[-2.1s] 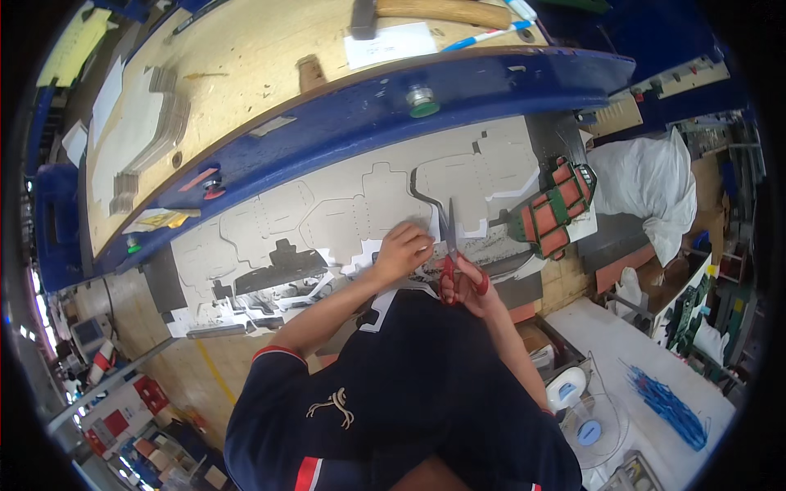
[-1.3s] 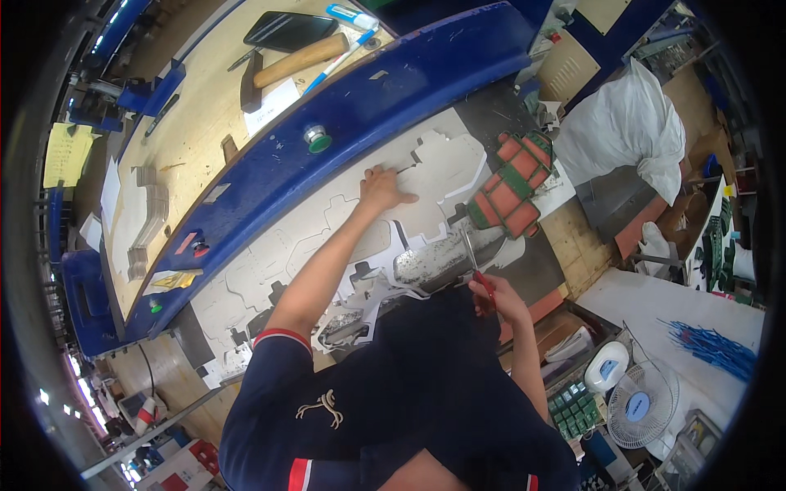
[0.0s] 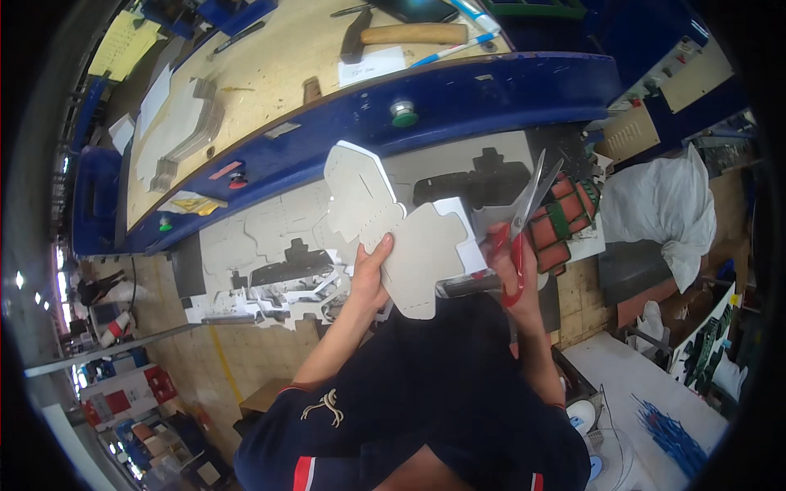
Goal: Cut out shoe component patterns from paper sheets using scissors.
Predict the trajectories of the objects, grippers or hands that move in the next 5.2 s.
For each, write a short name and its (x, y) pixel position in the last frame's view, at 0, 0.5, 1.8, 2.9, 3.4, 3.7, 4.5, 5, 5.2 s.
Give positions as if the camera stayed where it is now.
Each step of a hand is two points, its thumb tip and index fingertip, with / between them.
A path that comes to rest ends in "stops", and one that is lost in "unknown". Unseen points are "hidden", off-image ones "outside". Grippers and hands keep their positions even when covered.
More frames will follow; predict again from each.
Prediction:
red-handled scissors: (516, 230) (461, 263) (471, 257) (479, 265) (479, 266) (473, 268) (461, 260) stops
stack of die-cut paper patterns: (393, 230) (368, 236) (371, 240) (368, 236) (369, 240) (368, 238) (372, 247) (385, 255) (385, 254)
left hand: (389, 235)/(393, 218) (375, 241)/(372, 226) (403, 274)/(389, 240) (397, 274)/(383, 234) (395, 276)/(386, 236) (396, 281)/(387, 240) (401, 281)/(394, 242) (410, 282)/(405, 251) (409, 281)/(405, 249)
right hand: (499, 255)/(494, 230) (448, 299)/(447, 267) (451, 295)/(459, 251) (471, 306)/(476, 278) (475, 298)/(476, 276) (469, 308)/(467, 283) (461, 296)/(447, 281) (456, 293)/(440, 256) (456, 297)/(442, 256)

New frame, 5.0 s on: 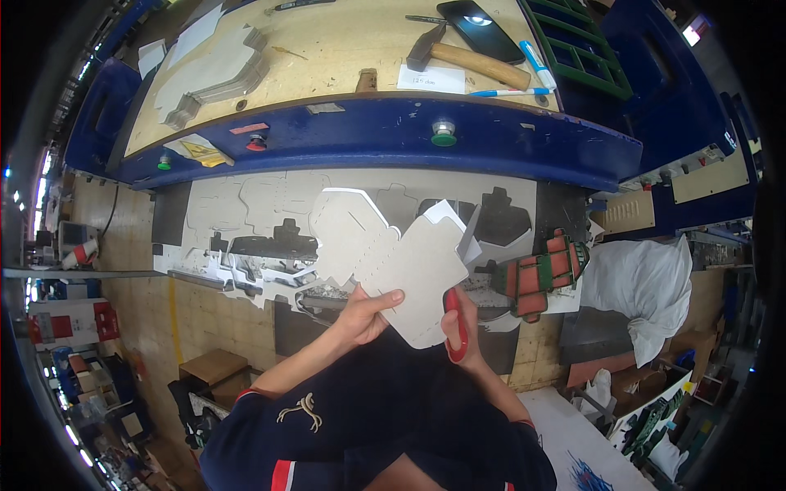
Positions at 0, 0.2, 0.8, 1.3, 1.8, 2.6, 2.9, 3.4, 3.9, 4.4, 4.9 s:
red-handled scissors: (456, 290) (457, 289) (509, 254) (523, 233) (494, 241) (492, 242) (477, 237) (512, 247) (457, 264) stops
stack of die-cut paper patterns: (384, 260) (386, 259) (377, 243) (378, 238) (364, 235) (370, 254) (363, 259) (372, 252) (342, 228) stops
left hand: (400, 293)/(400, 261) (400, 291)/(402, 260) (392, 281)/(392, 242) (386, 267)/(390, 237) (376, 274)/(376, 241) (327, 243)/(363, 241) (332, 255)/(374, 249) (366, 263)/(375, 248) (348, 242)/(340, 220) (355, 249)/(343, 225) (352, 251)/(341, 230)
right hand: (449, 314)/(436, 275) (448, 317)/(437, 276) (494, 283)/(473, 251) (477, 251)/(492, 226) (454, 275)/(471, 243) (454, 270)/(464, 242) (447, 269)/(453, 240) (461, 277)/(477, 244) (443, 297)/(443, 261) (438, 297)/(443, 265) (438, 294)/(446, 273)

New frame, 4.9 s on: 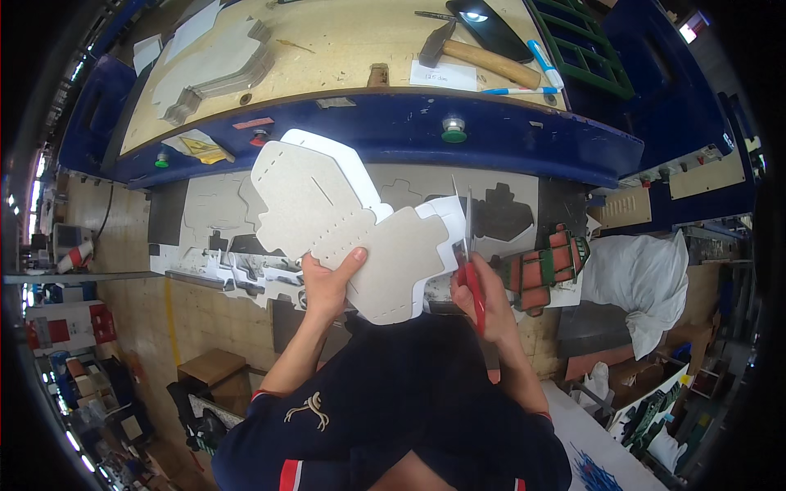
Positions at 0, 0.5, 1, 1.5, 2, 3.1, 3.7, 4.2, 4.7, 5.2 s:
red-handled scissors: (468, 258) (468, 265) (470, 272) (473, 273) (475, 269) (479, 273) (480, 280) (483, 289) (479, 310) (477, 308)
stack of die-cut paper patterns: (351, 228) (348, 230) (348, 231) (349, 232) (358, 235) (358, 239) (359, 236) (360, 233) (374, 255) (372, 258)
left hand: (361, 249)/(349, 227) (360, 250)/(345, 229) (361, 252)/(344, 230) (360, 253)/(350, 232) (369, 257)/(358, 237) (369, 261)/(358, 241) unknown
right hand: (450, 290)/(455, 269) (451, 296)/(457, 274) (455, 303)/(463, 283) (462, 309)/(468, 291) (464, 314)/(464, 282) (464, 312)/(469, 285) (470, 319)/(478, 295) (479, 327)/(484, 304) (485, 353)/(473, 320) (479, 345)/(470, 323)

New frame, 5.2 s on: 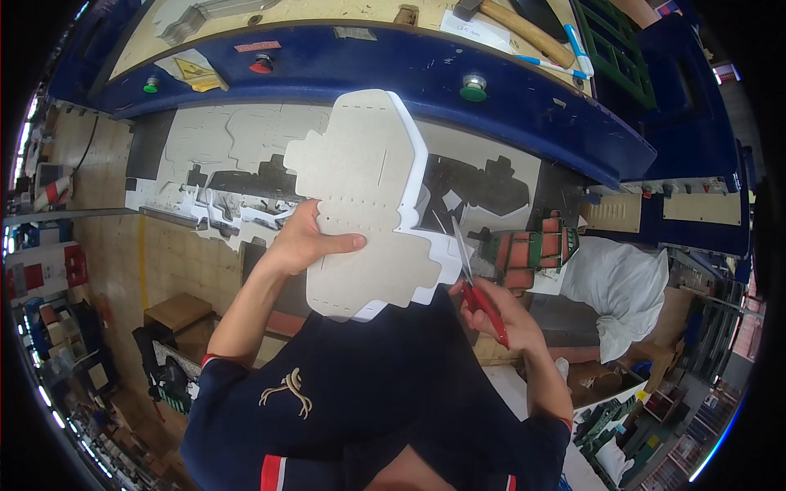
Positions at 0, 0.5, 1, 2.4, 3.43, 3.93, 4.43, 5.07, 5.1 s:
red-handled scissors: (468, 277) (472, 283) (473, 298) (463, 288) (460, 292) (468, 276) (481, 249) (530, 216) (534, 214)
stack of die-cut paper patterns: (364, 206) (369, 207) (378, 204) (380, 201) (382, 197) (380, 192) (363, 174) stops
left hand: (363, 242)/(367, 211) (366, 242)/(368, 212) (375, 233)/(381, 197) (377, 223)/(388, 189) (375, 219)/(386, 186) (376, 224)/(382, 193) (368, 207)/(367, 180) (366, 193)/(368, 168) (365, 196)/(367, 171)
right hand: (466, 317)/(457, 292) (469, 324)/(472, 301) (473, 337)/(480, 315) (469, 330)/(449, 303) (461, 336)/(463, 310) (498, 308)/(444, 298) (516, 281)/(453, 253) (500, 242)/(494, 206) (497, 243)/(499, 201)

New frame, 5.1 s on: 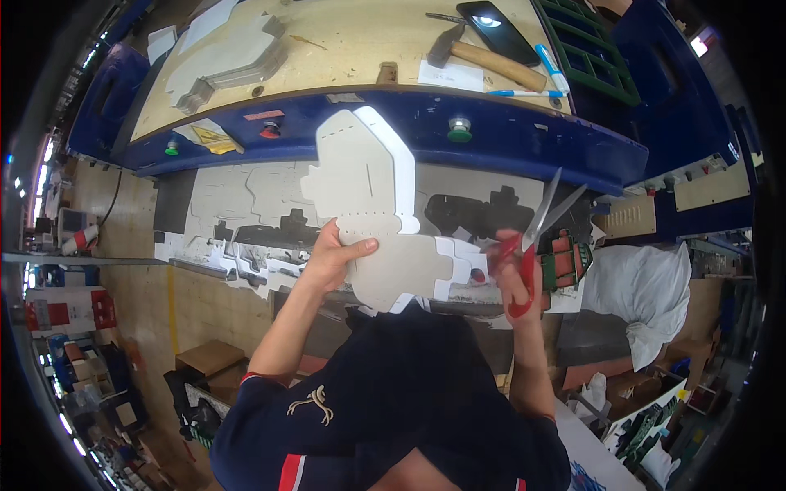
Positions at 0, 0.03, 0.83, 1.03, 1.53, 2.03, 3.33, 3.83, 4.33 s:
red-handled scissors: (528, 244) (531, 241) (485, 227) (488, 225) (492, 240) (470, 284) (446, 335) (432, 346) (432, 345)
stack of die-cut paper patterns: (375, 218) (374, 220) (384, 229) (385, 230) (344, 181) (349, 200) (397, 260) (412, 270) (425, 281)
left hand: (376, 242)/(377, 219) (376, 245)/(376, 222) (371, 256)/(370, 260) (372, 260)/(372, 262) (348, 207)/(343, 187) (351, 221)/(348, 193) (399, 264)/(426, 251) (414, 276)/(442, 269) (423, 283)/(450, 280)
right hand: (501, 273)/(496, 239) (498, 274)/(498, 234) (479, 262)/(459, 221) (483, 264)/(462, 219) (486, 273)/(468, 237) (479, 327)/(456, 287) (455, 374)/(476, 335) (436, 377)/(473, 349) (457, 372)/(446, 349)

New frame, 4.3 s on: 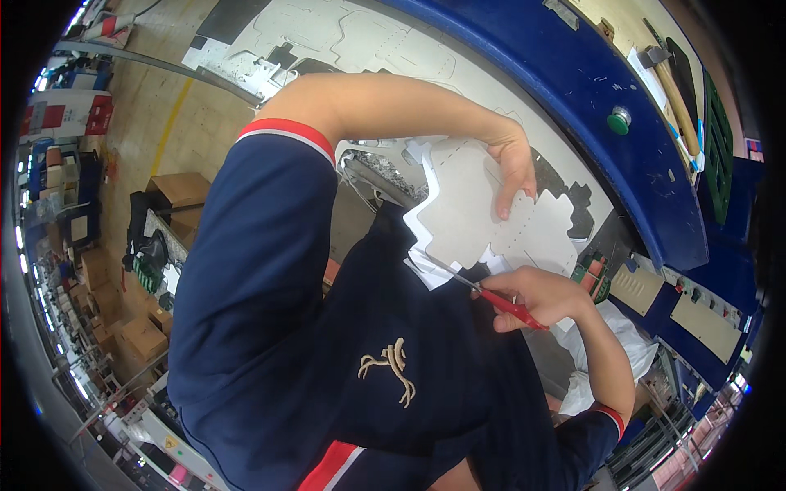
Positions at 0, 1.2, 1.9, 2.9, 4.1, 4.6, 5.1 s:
red-handled scissors: (476, 288) (469, 289) (467, 291) (467, 281) (456, 201) stops
stack of die-cut paper patterns: (495, 218) (485, 227) (481, 227) (473, 221) (487, 175) stops
left hand: (499, 220)/(514, 232) (483, 223)/(500, 235) (482, 231)/(494, 243) (474, 227)/(487, 232) (437, 173)/(428, 184) stops
right hand: (492, 331)/(483, 299) (483, 336)/(485, 305) (481, 333)/(478, 303) (481, 320)/(478, 300) (467, 210)/(451, 224) (462, 211)/(450, 226) (455, 216)/(460, 232)

